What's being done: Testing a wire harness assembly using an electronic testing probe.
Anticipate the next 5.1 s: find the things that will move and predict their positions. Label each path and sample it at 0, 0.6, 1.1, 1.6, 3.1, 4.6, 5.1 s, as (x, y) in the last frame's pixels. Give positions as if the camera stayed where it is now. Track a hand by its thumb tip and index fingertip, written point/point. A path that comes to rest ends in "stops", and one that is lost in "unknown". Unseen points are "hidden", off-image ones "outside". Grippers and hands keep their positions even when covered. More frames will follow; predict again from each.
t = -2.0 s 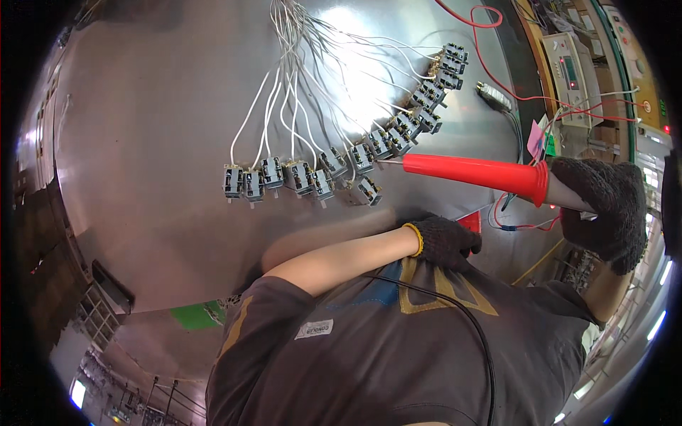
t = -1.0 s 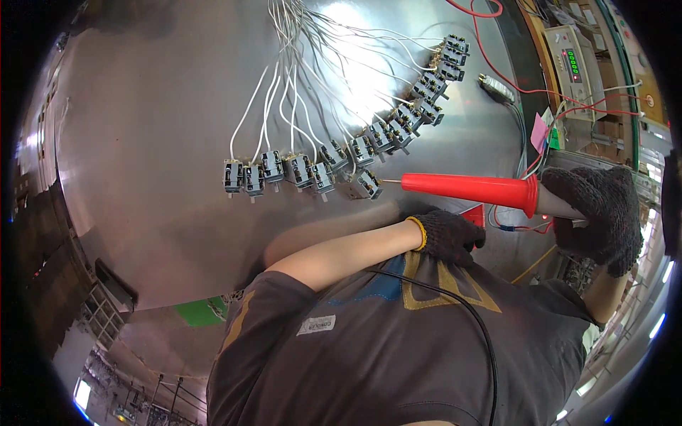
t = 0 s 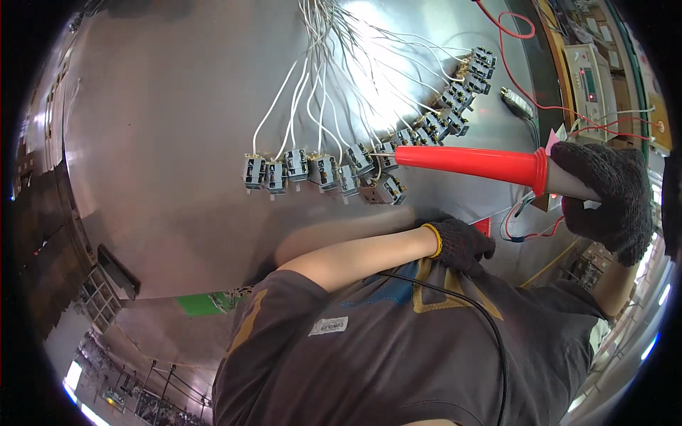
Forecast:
red test probe with grey handle: (503, 167) (501, 169) (509, 172) (493, 186) (488, 173) (477, 155) (467, 151)
right hand: (578, 197)/(563, 157) (575, 197)/(558, 157) (576, 203)/(559, 164) (568, 207)/(548, 169) (567, 192)/(542, 147) (560, 186)/(528, 137) (555, 184)/(519, 136)

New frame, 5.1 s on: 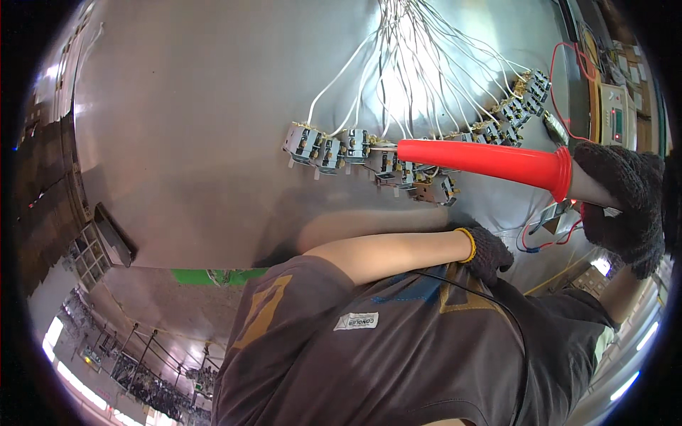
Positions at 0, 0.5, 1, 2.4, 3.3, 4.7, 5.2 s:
red test probe with grey handle: (520, 166) (516, 166) (508, 179) (499, 197) (329, 247) (478, 191) (531, 218)
left hand: (488, 286)/(500, 270) (487, 287)/(497, 269) (488, 285)/(498, 268) (488, 285)/(500, 269) (312, 161)/(267, 116) (411, 213)/(444, 136) (456, 183)/(492, 135)
right hand: (587, 213)/(572, 166) (588, 218)/(573, 170) (587, 222)/(571, 173) (584, 245)/(572, 196) (397, 283)/(391, 239) (494, 225)/(505, 191) (529, 264)/(542, 239)

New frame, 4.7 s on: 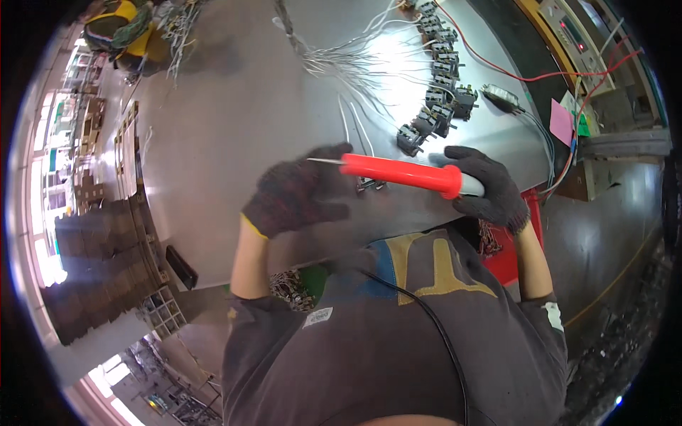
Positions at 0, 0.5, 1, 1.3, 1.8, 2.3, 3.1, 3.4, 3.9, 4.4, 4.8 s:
red test probe with grey handle: (418, 176) (501, 182) (506, 166) (516, 158) (518, 150) (513, 147) (512, 148) (526, 164) (516, 171) stops
left hand: (352, 208)/(355, 144) (405, 178)/(408, 125) (404, 174)/(405, 117) (411, 194)/(414, 149) (491, 271)/(488, 261) (492, 271)/(491, 263) (488, 272)/(492, 265) (491, 269)/(492, 262) (492, 268)/(491, 262) (491, 271)/(492, 262) (487, 273)/(492, 264)
right hand: (452, 202)/(447, 166) (519, 232)/(528, 200) (541, 211)/(541, 170) (554, 204)/(551, 161) (563, 186)/(552, 144) (560, 182)/(548, 140) (559, 184)/(547, 141) (568, 202)/(559, 159) (559, 207)/(550, 165) stops

